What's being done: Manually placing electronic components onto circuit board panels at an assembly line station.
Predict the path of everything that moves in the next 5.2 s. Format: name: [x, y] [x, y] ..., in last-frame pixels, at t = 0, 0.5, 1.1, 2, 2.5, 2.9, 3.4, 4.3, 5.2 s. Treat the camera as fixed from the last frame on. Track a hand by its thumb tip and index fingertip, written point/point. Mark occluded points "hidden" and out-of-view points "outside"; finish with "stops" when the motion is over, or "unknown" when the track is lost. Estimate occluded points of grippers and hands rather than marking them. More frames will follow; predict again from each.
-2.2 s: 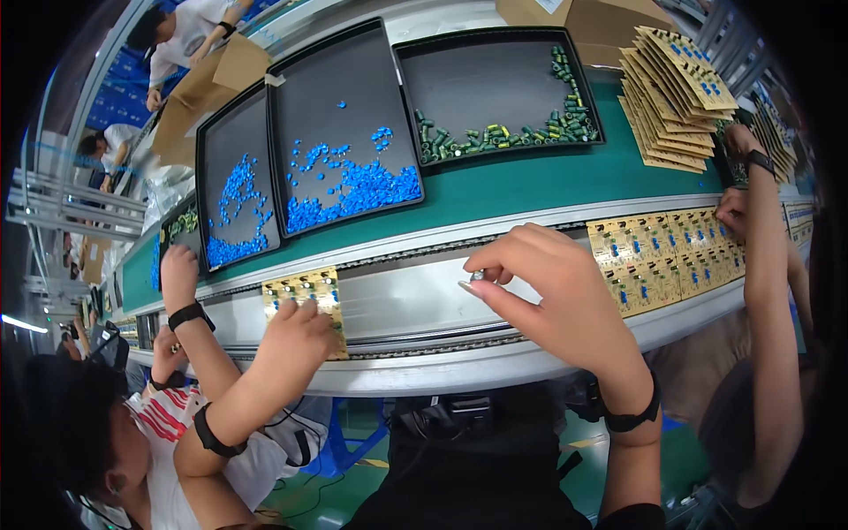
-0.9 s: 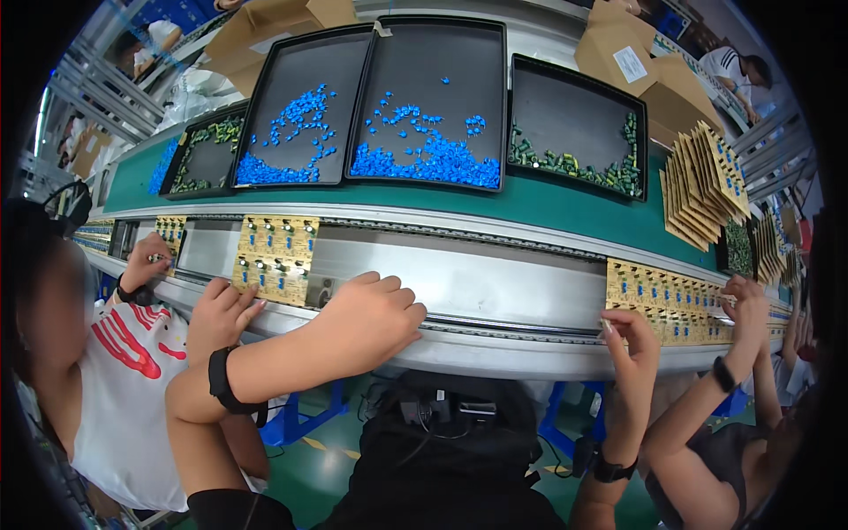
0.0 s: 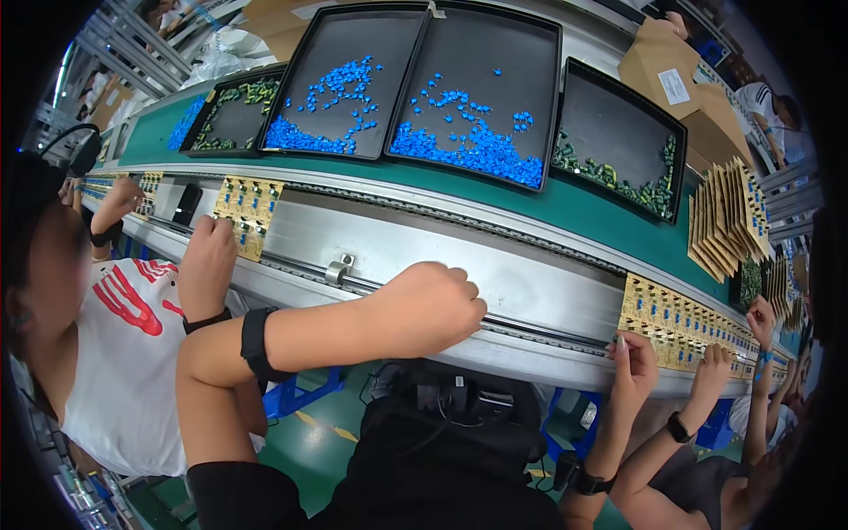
green cylindrical capacitor: [612, 346] [578, 337] [573, 351] [571, 350] [571, 353] [566, 358] [568, 354] [645, 307] [630, 282]
left hand: [463, 330]/[448, 319] [492, 382]/[468, 373] [424, 400]/[401, 408] [418, 411]/[399, 413] [418, 417]/[400, 421] [416, 419]/[398, 421] [414, 412]/[398, 410] [585, 168]/[594, 165] [613, 175]/[618, 171]
right hand: [621, 343]/[619, 336] [586, 337]/[583, 334] [578, 349]/[575, 346] [580, 349]/[575, 347] [578, 352]/[576, 347] [575, 358]/[572, 352] [571, 358]/[574, 349] [648, 321]/[654, 305] [633, 299]/[633, 289]

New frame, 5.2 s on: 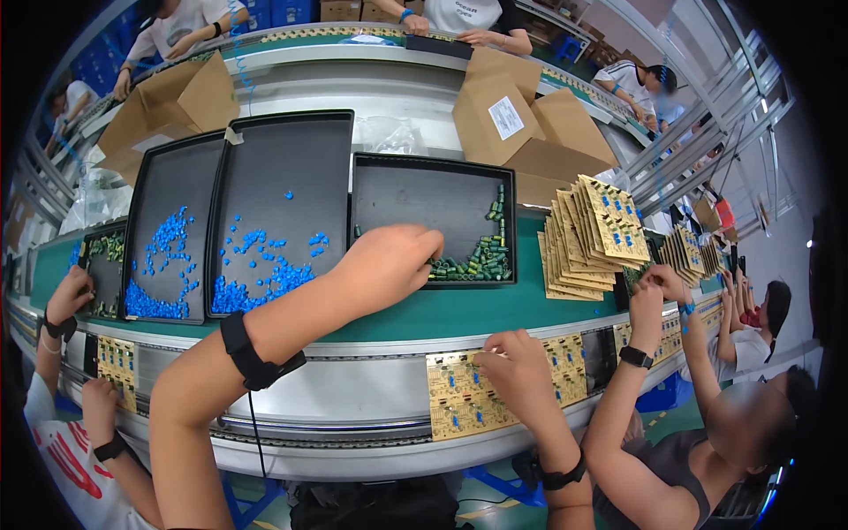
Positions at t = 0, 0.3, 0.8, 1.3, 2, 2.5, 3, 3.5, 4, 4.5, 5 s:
green cylindrical capacitor: [433, 261] [445, 293] [446, 323] [440, 359] [440, 364] hidden hidden hidden hidden hidden hidden
green cylindrical capacitor: hidden hidden hidden hidden hidden hidden [448, 242] [496, 341] [478, 375] [457, 402] [450, 404]
left hand: [424, 264]/[431, 257] [436, 296]/[446, 285] [437, 327]/[447, 323] [431, 358]/[436, 360] [421, 368]/[423, 368] [427, 343]/[421, 334] [394, 277]/[394, 267] [427, 271]/[434, 247] [431, 269]/[430, 252] [433, 254]/[416, 254] [409, 265]/[418, 257]
right hand: [487, 369]/[483, 361] [485, 365]/[479, 361] [481, 293]/[485, 273] [457, 263]/[463, 249] [459, 254]/[466, 249] [448, 266]/[453, 257] [449, 252]/[458, 246] [504, 345]/[494, 334] [488, 390]/[486, 374] [466, 412]/[464, 402] [457, 410]/[454, 401]

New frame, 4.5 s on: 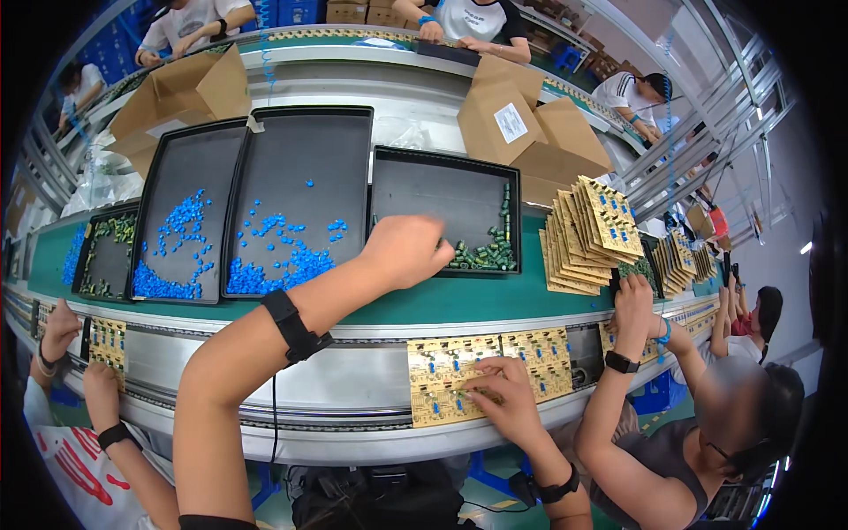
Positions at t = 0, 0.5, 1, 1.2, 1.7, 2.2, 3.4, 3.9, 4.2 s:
green cylindrical capacitor: [462, 387] [455, 389] [433, 383] hidden hidden hidden hidden hidden hidden
green cylindrical capacitor: hidden [426, 250] [424, 265] [427, 322] [416, 360] [409, 385] hidden hidden hidden
green cylindrical capacitor: hidden hidden hidden hidden hidden [436, 246] [496, 329] [478, 345] [476, 346]
left hand: [441, 244]/[425, 244] [419, 253]/[427, 246] [421, 270]/[427, 263] [415, 320]/[430, 318] [412, 362]/[416, 357] [410, 390]/[403, 383] [393, 249]/[399, 244] [408, 247]/[410, 237] [426, 264]/[426, 252]
right hand: [471, 398]/[469, 387] [462, 395]/[460, 386] [447, 396]/[442, 386] [452, 360]/[452, 347] [434, 255]/[446, 244] [440, 245]/[448, 243] [499, 337]/[493, 326] [484, 351]/[485, 344] [482, 351]/[483, 343]

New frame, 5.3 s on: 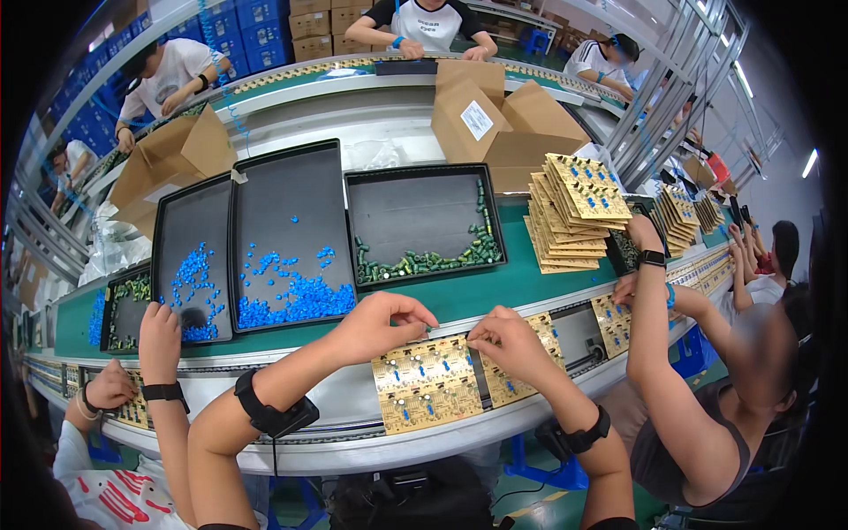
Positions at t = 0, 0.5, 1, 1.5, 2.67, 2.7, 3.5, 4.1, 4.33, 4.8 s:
green cylindrical capacitor: [432, 327] [428, 331] [432, 339] [427, 352] hidden hidden hidden hidden hidden hidden
green cylindrical capacitor: hidden hidden hidden [419, 258] [458, 278] [466, 292] [466, 381] [455, 387] [443, 386] [434, 384]
green cylindrical capacitor: hidden hidden hidden hidden hidden hidden hidden [420, 274] [408, 295] [404, 335]
left hand: [423, 328]/[433, 325] [424, 334]/[431, 329] [426, 342]/[428, 337] [426, 349]/[423, 345] [418, 343]/[422, 333] [416, 328]/[418, 318] [412, 264]/[409, 257] [415, 284]/[415, 277] [406, 300]/[405, 295] [400, 336]/[406, 335]
right hand: [474, 345]/[474, 340] [467, 349]/[469, 341] [449, 270]/[455, 255] [420, 267]/[425, 255] [459, 284]/[461, 274] [465, 298]/[465, 289] [472, 387]/[468, 378] [465, 393]/[458, 387] [463, 392]/[450, 388] [454, 389]/[444, 386]

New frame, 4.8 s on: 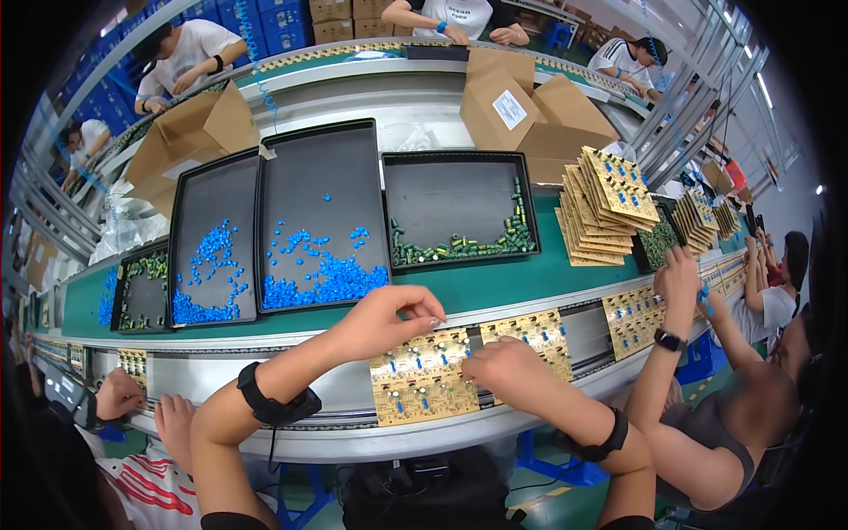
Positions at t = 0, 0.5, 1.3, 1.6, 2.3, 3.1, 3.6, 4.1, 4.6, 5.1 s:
green cylindrical capacitor: [439, 321] [427, 340] [433, 375] [436, 377] hidden hidden hidden hidden hidden hidden
small blue disc component: hidden hidden hidden hidden hidden hidden hidden hidden [337, 271] [368, 341]
left hand: [435, 321]/[440, 320] [415, 340]/[433, 340] [428, 379]/[433, 375] [431, 383]/[435, 381] [419, 401]/[424, 395] [415, 406]/[419, 400] [325, 287]/[324, 276] [340, 288]/[338, 281] [335, 275]/[333, 269] [353, 364]/[366, 353]
right hand: [483, 378]/[474, 374] [473, 382]/[472, 376] [352, 287]/[352, 271] [353, 279]/[355, 270] [354, 256]/[347, 255] [360, 261]/[356, 254] [440, 409]/[447, 406] [438, 410]/[444, 412] [431, 407]/[439, 409] [441, 401]/[449, 399]

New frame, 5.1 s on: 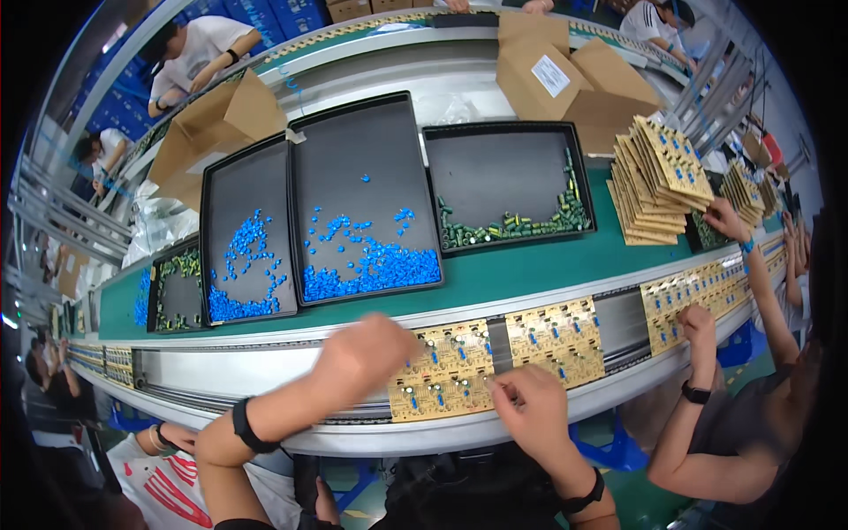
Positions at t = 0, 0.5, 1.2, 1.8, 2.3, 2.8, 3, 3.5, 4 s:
yellow circuit board panel: [440, 371] [440, 371] [440, 371] [431, 370] [280, 383] [230, 383] stops
small blue disc component: [414, 333] [452, 403] [446, 402] [446, 399] hidden hidden hidden hidden hidden
left hand: [399, 359]/[413, 348] [438, 419]/[450, 410] [429, 414]/[446, 409] [425, 414]/[446, 401] [302, 436]/[302, 425] [370, 422]/[359, 405] [362, 421]/[353, 406] [360, 422]/[347, 407] [369, 416]/[355, 401]
right hand: [491, 392]/[498, 391] [499, 404]/[507, 401] [498, 413]/[506, 405] [499, 412]/[507, 406] [503, 411]/[507, 405] [544, 254]/[544, 236] [530, 242]/[528, 235] [550, 289]/[550, 285] [548, 274]/[553, 267]

